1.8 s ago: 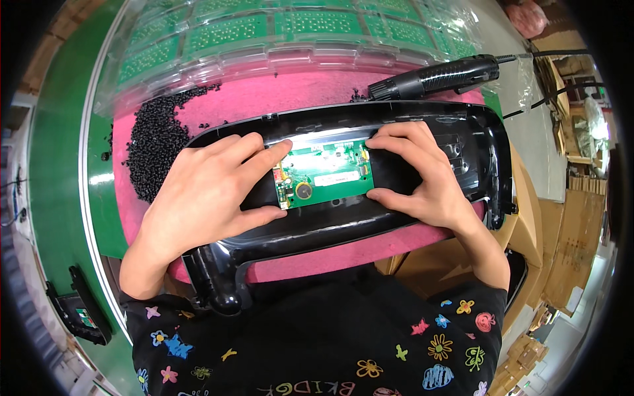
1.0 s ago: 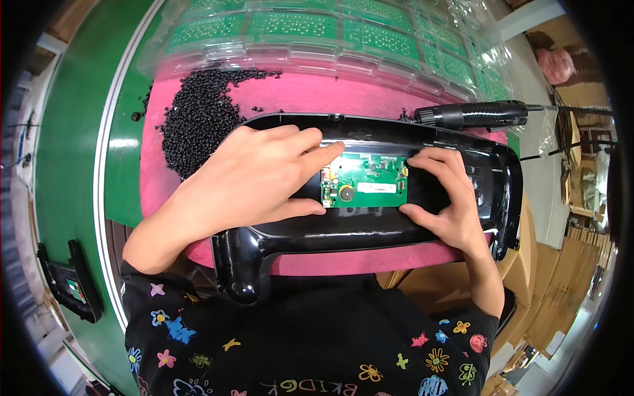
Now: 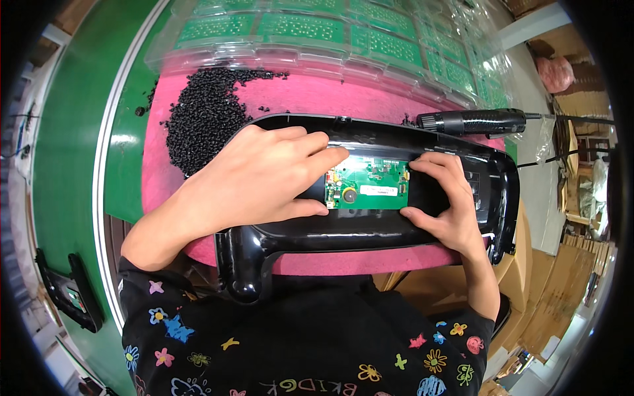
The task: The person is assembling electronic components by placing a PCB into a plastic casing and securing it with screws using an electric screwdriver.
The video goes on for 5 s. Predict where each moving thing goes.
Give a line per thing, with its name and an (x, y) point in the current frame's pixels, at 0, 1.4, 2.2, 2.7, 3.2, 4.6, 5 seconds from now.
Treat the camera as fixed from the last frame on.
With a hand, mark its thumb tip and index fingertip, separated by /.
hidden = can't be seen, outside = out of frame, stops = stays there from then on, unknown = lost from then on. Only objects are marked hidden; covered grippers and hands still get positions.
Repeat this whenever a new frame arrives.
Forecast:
green circuit board: (368, 183) (364, 169) stops
black electric screwdriver: (472, 122) (466, 108) (477, 155) (469, 155) (462, 162) (485, 162) (478, 137)
left hand: (310, 203)/(339, 152) (312, 104)/(314, 92) (336, 147)/(343, 133) (346, 143)/(349, 130) (343, 137)/(350, 130) (331, 186)/(329, 171) (330, 182)/(323, 168)
right hand: (409, 211)/(417, 166) (521, 90)/(501, 69) (552, 164)/(542, 132) (545, 199)/(547, 151) (533, 228)/(545, 175) (491, 193)/(503, 138) (471, 147)/(464, 108)

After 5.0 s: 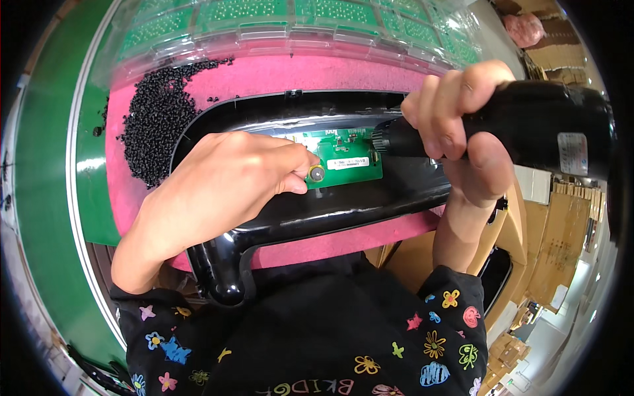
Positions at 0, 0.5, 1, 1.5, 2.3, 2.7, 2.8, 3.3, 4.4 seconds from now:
black electric screwdriver: (490, 127) (498, 179) (487, 164) (459, 139) (440, 121) (429, 88) (433, 112) (462, 164) (439, 218)
left hand: (297, 187)/(285, 173) (307, 176)/(294, 162) (300, 169)/(297, 149) (292, 147)/(292, 131) (279, 129)/(264, 128) (279, 145)/(266, 140) (281, 147)/(274, 139) (300, 155)/(292, 142) (287, 140)/(291, 125)
right hand: (485, 147)/(467, 82) (555, 194)/(555, 138) (597, 162)/(579, 99) (550, 124)/(527, 71) (399, 115)/(391, 57) (335, 128)/(335, 53) (364, 131)/(358, 63) (580, 196)/(571, 137) (334, 298)/(360, 198)

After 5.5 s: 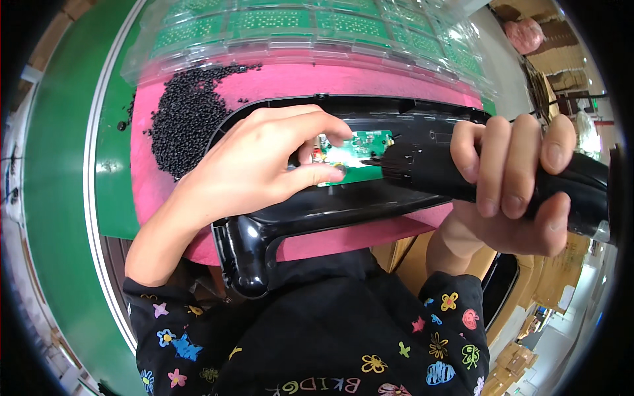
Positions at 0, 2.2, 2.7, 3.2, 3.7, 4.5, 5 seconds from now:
black plastic casing: (363, 191) (383, 225) (145, 112) (44, 188) (42, 205) (42, 249) (42, 249)
green circuit board: (355, 156) (359, 218) (129, 160) hidden hidden hidden hidden
black electric screwdriver: (490, 173) (450, 84) stops
left hand: (330, 179)/(338, 140) (284, 204)/(278, 185) (82, 235)/(81, 223) (51, 248)/(51, 228) (58, 188)/(56, 177) (99, 132)/(101, 110) unknown

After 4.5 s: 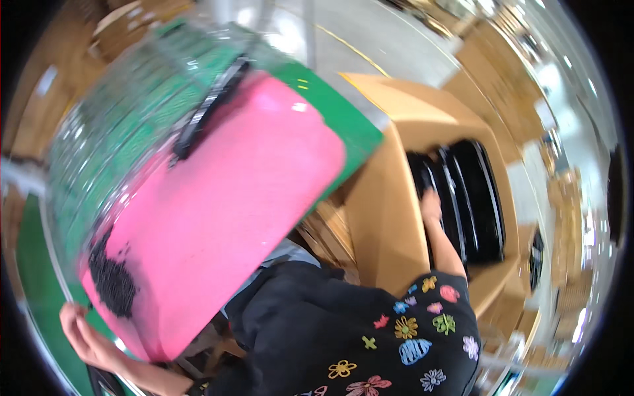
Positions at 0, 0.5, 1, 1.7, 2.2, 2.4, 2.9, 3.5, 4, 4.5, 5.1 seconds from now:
black plastic casing: (426, 193) hidden hidden (267, 200) (191, 228) (191, 225) (194, 227) (195, 239) stops
green circuit board: hidden hidden (165, 28) (165, 28) (165, 28) (165, 28) (162, 25) (77, 195) (134, 234) (148, 232) (186, 237)
right hand: (415, 197)/(428, 190) (420, 169)/(424, 171) (406, 172)/(406, 175) (272, 263)/(275, 254) (194, 28)/(186, 20) (201, 29)/(187, 23) (198, 21)/(181, 14) (143, 144)/(106, 147) (179, 199)/(153, 178) (193, 180)/(179, 175) (239, 227)/(208, 194)

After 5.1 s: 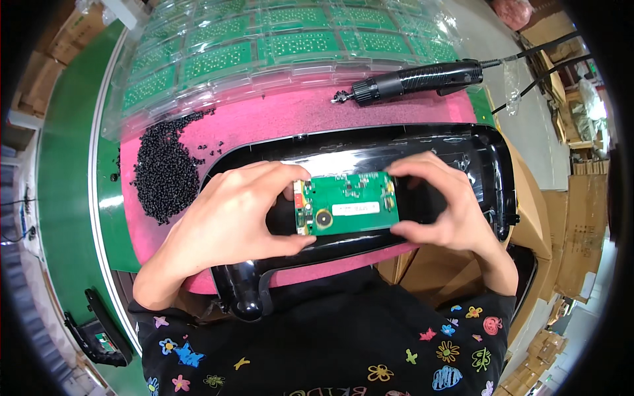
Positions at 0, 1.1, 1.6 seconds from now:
left hand: (298, 234)/(307, 178) (307, 234)/(311, 172) (310, 235)/(314, 164)
right hand: (399, 227)/(396, 172) (397, 214)/(392, 166) (474, 105)/(484, 64)

